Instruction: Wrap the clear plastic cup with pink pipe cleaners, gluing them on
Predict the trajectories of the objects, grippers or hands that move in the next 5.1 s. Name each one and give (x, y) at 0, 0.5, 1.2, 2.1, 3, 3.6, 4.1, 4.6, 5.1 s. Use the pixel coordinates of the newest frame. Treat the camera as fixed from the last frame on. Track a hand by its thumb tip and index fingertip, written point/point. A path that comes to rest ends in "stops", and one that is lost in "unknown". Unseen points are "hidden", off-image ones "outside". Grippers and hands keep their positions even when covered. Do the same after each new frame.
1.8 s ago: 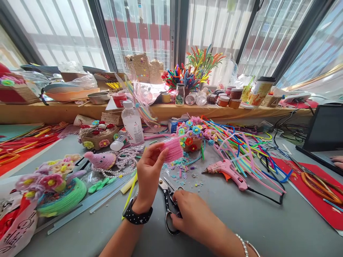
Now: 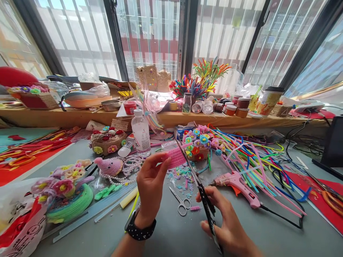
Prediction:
clear plastic cup with pink pipe cleaner wrap: (174, 155) (179, 157) (178, 157) (179, 157) (182, 159) stops
left hand: (169, 161)/(165, 155) (175, 165)/(172, 159) (174, 164)/(172, 159) (174, 165)/(173, 154) (176, 166)/(178, 160) stops
right hand: (201, 224)/(199, 198) (201, 216)/(202, 198) (201, 217)/(201, 196) (203, 223)/(200, 201) (202, 220)/(199, 201) (201, 215)/(202, 209) (203, 221)/(202, 208) (201, 219)/(204, 212) (199, 210)/(205, 214)

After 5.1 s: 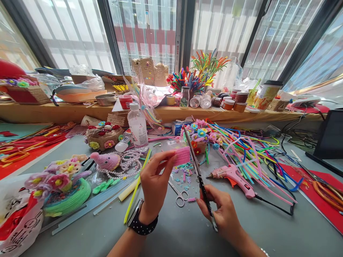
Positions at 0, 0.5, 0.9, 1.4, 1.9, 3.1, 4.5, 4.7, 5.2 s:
clear plastic cup with pink pipe cleaner wrap: (180, 153) (172, 150) (179, 157) (189, 183) (195, 164) (198, 164) (201, 167) stops
large black-handled scissors: (200, 180) (197, 187) (183, 200) (191, 212) stops
left hand: (174, 159)/(175, 154) (165, 155)/(164, 149) (171, 156)/(171, 151) (185, 168)/(188, 168) (193, 166)/(192, 155) (197, 178)/(194, 154) (199, 179)/(192, 154) (199, 183)/(193, 156) (199, 185)/(196, 156)
right hand: (196, 200)/(202, 205) (190, 199)/(195, 203) (187, 218)/(188, 204) (194, 194)/(190, 162) (195, 179)/(207, 165) (213, 166)/(209, 173) (215, 170)/(213, 182) (215, 172)/(216, 185) (216, 172)/(212, 176)

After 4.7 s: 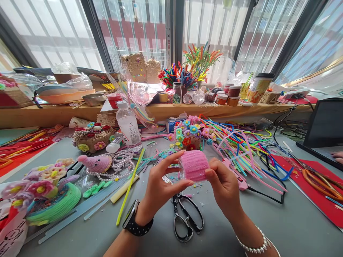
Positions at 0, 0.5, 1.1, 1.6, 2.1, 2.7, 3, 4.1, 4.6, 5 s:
clear plastic cup with pink pipe cleaner wrap: (193, 166) (194, 164) (191, 172) (185, 156) (189, 160) (189, 159) (190, 158) (164, 143) (162, 143) (171, 146)
large black-handled scissors: (183, 210) (183, 210) (183, 210) (183, 210) (183, 210) (183, 210) (183, 210) (178, 201) (176, 200) (164, 210)
left hand: (191, 180)/(184, 153) (190, 182)/(186, 153) (196, 185)/(193, 159) (182, 169)/(173, 150) (187, 169)/(181, 152) (190, 169)/(181, 153) (189, 169)/(182, 149) (158, 148)/(157, 146) (156, 147)/(157, 145) (164, 153)/(163, 139)
right hand: (206, 169)/(207, 181) (207, 168)/(204, 172) (203, 170)/(194, 155) (210, 165)/(206, 164) (202, 167)/(202, 171) (200, 166)/(199, 169) (202, 164)/(200, 170) (180, 212)/(187, 209) (178, 219)/(184, 214) (174, 186)/(180, 196)

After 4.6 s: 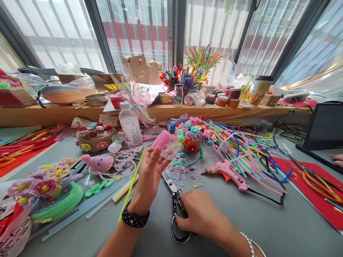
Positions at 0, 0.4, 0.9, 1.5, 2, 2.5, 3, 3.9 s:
clear plastic cup with pink pipe cleaner wrap: (165, 143) (173, 146) (190, 163) (189, 171) (187, 163) (186, 159) (180, 155) (182, 135)
large black-handled scissors: (177, 200) (166, 209) stops
left hand: (158, 147)/(159, 145) (167, 153)/(165, 139) (177, 155)/(186, 150) (188, 166)/(183, 156) (182, 160)/(176, 152) (176, 160)/(171, 146) (166, 151)/(164, 144) (163, 142)/(178, 129)
right hand: (179, 219)/(185, 214) (176, 186)/(181, 196) (198, 169)/(204, 184) (196, 168)/(205, 183) (202, 161)/(203, 170) (199, 165)/(200, 168) (187, 173)/(191, 185) (197, 219)/(163, 196)

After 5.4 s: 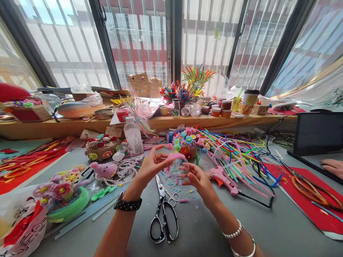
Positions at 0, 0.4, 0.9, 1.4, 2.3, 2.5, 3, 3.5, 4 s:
clear plastic cup with pink pipe cleaner wrap: (176, 165) (183, 165) (183, 163) (183, 161) (200, 179) (199, 183) (198, 176) (187, 176) (162, 180)
left hand: (175, 159)/(167, 147) (179, 167)/(173, 155) (179, 169)/(171, 153) (176, 165)/(170, 152) (192, 175)/(183, 166) (191, 174)/(184, 165) (186, 184)/(182, 159) (174, 184)/(176, 155) (165, 159)/(178, 161)
right hand: (188, 172)/(184, 166) (189, 171)/(187, 165) (188, 172)/(187, 161) (194, 173)/(187, 161) (215, 164)/(195, 165) (213, 163)/(192, 168) (220, 164)/(195, 154) (205, 203)/(199, 165) (204, 188)/(196, 159)

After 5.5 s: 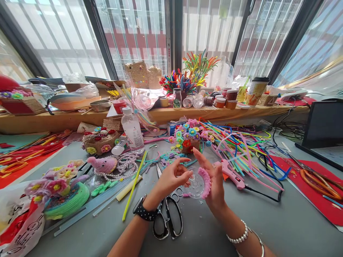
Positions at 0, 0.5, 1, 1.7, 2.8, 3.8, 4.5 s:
clear plastic cup with pink pipe cleaner wrap: (199, 183) (188, 187) (189, 192) (181, 168) (147, 222) (156, 218) (171, 160)
long pink pipe cleaner: hidden hidden hidden hidden hidden (152, 114) (204, 150)
left hand: (194, 171)/(190, 161) (188, 174)/(184, 162) (188, 175)/(182, 162) (176, 158)/(174, 165) (148, 200)/(170, 211) (152, 187)/(174, 195) (162, 149)/(171, 158)
right hand: (219, 165)/(195, 152) (187, 172)/(184, 160) (186, 181)/(183, 169) (201, 157)/(200, 161) unknown

